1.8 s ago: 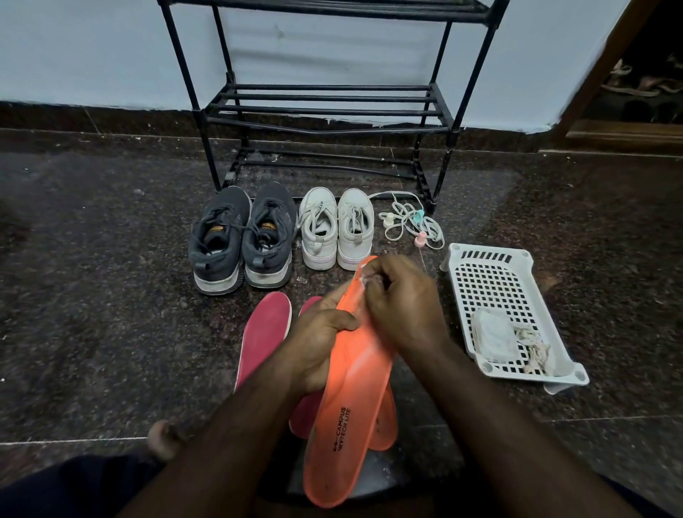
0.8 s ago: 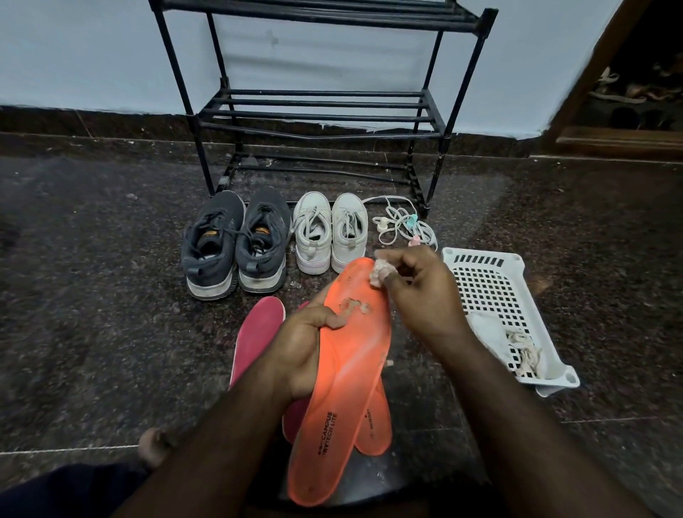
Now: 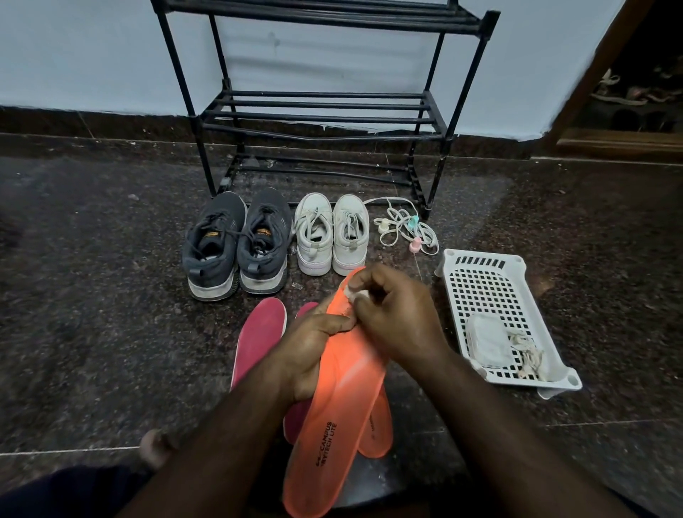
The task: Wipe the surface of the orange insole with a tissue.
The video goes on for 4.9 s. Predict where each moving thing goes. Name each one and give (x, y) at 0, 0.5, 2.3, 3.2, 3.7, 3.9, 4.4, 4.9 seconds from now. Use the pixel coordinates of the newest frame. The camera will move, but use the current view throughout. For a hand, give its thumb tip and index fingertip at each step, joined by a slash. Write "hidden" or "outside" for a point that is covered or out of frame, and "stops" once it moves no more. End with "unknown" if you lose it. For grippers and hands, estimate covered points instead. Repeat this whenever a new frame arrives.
crumpled white tissue: (355, 294) (352, 299) hidden (395, 272) (366, 280) (367, 278) (366, 280) (373, 282)
left hand: (361, 327)/(371, 301) (359, 328)/(372, 300) (363, 326)/(379, 309) (349, 315)/(370, 312) (346, 295)/(388, 310) stops
right hand: (363, 298)/(353, 288) (366, 300)/(350, 294) (377, 289)/(366, 282) (387, 269)/(396, 258) (373, 281)/(365, 273) (377, 278)/(366, 271) (377, 281)/(370, 273) (382, 278)/(377, 271)

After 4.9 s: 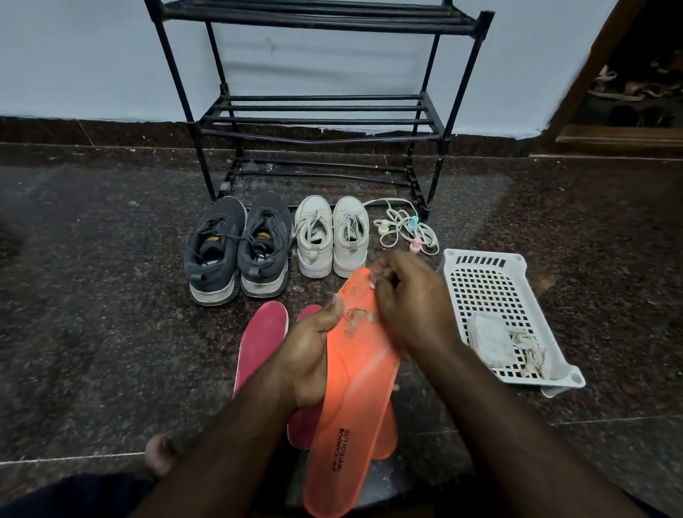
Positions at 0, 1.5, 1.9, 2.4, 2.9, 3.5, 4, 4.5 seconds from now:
orange insole with worn patch: (354, 391) (353, 390) (356, 389) (352, 373) (335, 339) (332, 339) (331, 338) (330, 332)
crumpled white tissue: (374, 283) hidden hidden (369, 296) (339, 324) (336, 320) (335, 311) (327, 324)
left hand: (343, 299)/(386, 311) (336, 294)/(383, 310) (339, 296)/(379, 307) (319, 278)/(369, 292) (314, 285)/(360, 288) (311, 287)/(360, 298) (309, 286)/(361, 293) (308, 288)/(352, 295)
right hand: (382, 279)/(377, 272) (351, 309)/(343, 302) (367, 289)/(357, 286) (368, 297)/(369, 284) (356, 314)/(348, 308) (348, 319)/(340, 313) (348, 312)/(339, 306) (342, 322)/(327, 320)

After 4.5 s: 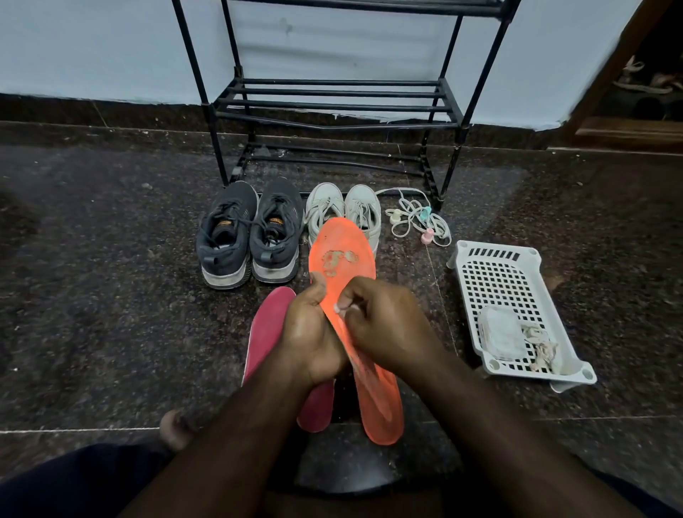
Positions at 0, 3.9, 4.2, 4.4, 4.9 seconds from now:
crumpled white tissue: (340, 310) hidden (381, 284) (371, 283) (354, 298)
right hand: (355, 309)/(341, 306) (367, 321)/(341, 320) (386, 281)/(376, 276) (374, 288)/(368, 279) (355, 292)/(350, 290)

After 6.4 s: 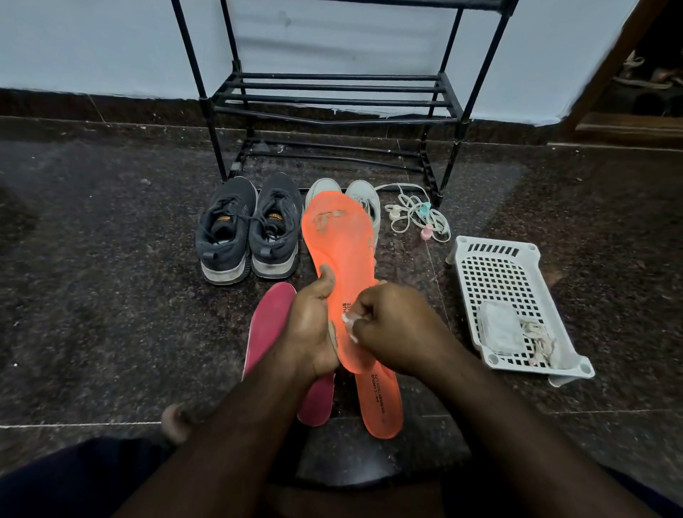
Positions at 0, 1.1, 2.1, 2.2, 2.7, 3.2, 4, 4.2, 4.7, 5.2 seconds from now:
orange insole with worn patch: (346, 278) (345, 278) (314, 267) (310, 269) (301, 270) (309, 269) (335, 278) (337, 278) (325, 276) (309, 271)
crumpled white tissue: (351, 323) (349, 325) (351, 314) (341, 332) (332, 336) (345, 305) (348, 339) (346, 301) (352, 316) (334, 338)
left hand: (329, 268)/(376, 284) (325, 268)/(369, 283) (296, 257)/(345, 250) (293, 259)/(341, 249) (283, 257)/(329, 244) (287, 257)/(339, 253) (315, 259)/(361, 262) (317, 263)/(363, 269) (304, 263)/(355, 258) (290, 256)/(336, 248)
right hand: (353, 319)/(353, 326) (348, 325)/(335, 319) (360, 308)/(345, 305) (349, 327)/(332, 326) (343, 328)/(331, 326) (358, 304)/(340, 298) (350, 331)/(341, 330) (349, 298)/(339, 289) (350, 315)/(340, 306) (337, 334)/(329, 332)

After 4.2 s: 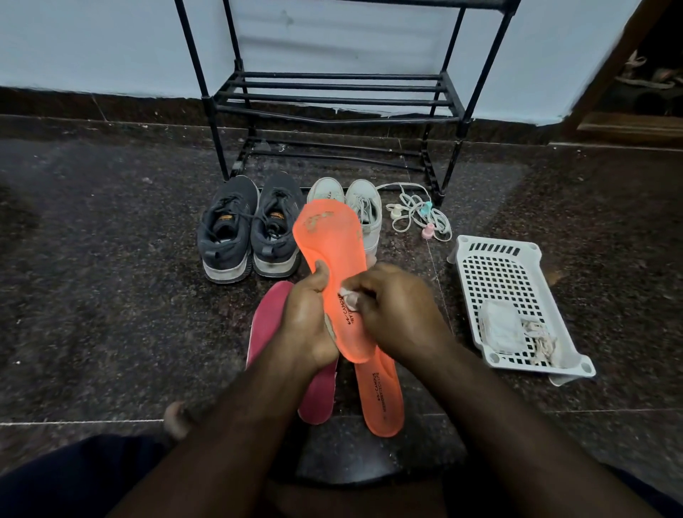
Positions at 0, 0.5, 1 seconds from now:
orange insole with worn patch: (339, 277) (327, 275) (311, 270)
crumpled white tissue: (349, 299) (355, 315) (337, 336)
left hand: (320, 261)/(365, 268) (306, 261)/(357, 257) (293, 254)/(338, 246)
right hand: (351, 297)/(342, 287) (352, 314)/(343, 304) (340, 332)/(331, 331)

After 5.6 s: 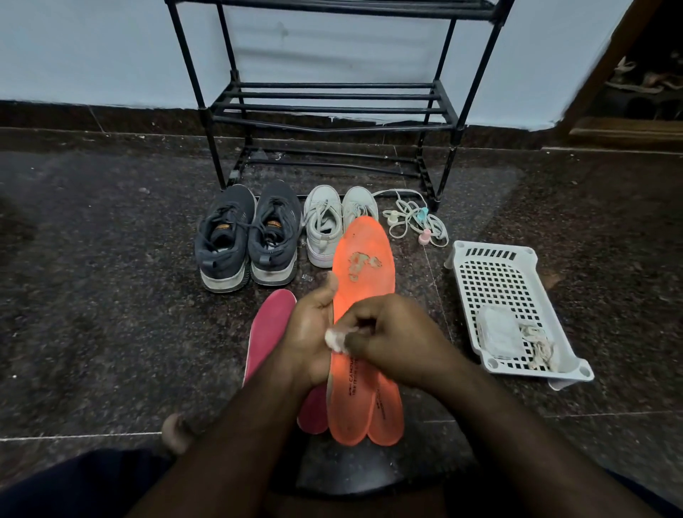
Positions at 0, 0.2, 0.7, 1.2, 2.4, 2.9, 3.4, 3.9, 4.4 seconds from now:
orange insole with worn patch: (357, 329) (369, 343) (367, 370) (368, 369) (366, 357) (365, 368) (354, 349) (365, 336) (353, 326)
crumpled white tissue: (336, 340) (380, 261) (365, 286) (399, 254) (397, 274) (366, 295) (374, 303) (386, 279) (353, 301)
left hand: (345, 274)/(365, 288) (364, 290)/(386, 283) (380, 319)/(396, 299) (377, 318)/(389, 304) (360, 299)/(391, 293) (340, 275)/(395, 292) (317, 265)/(374, 283) (331, 268)/(374, 275) (333, 273)/(383, 286)
right hand: (342, 337)/(335, 336) (384, 261)/(380, 256) (377, 288)/(369, 281) (410, 253)/(399, 239) (397, 270)/(403, 257) (373, 294)/(367, 289) (383, 301)/(374, 292) (399, 275)/(387, 265) (365, 299)/(352, 297)

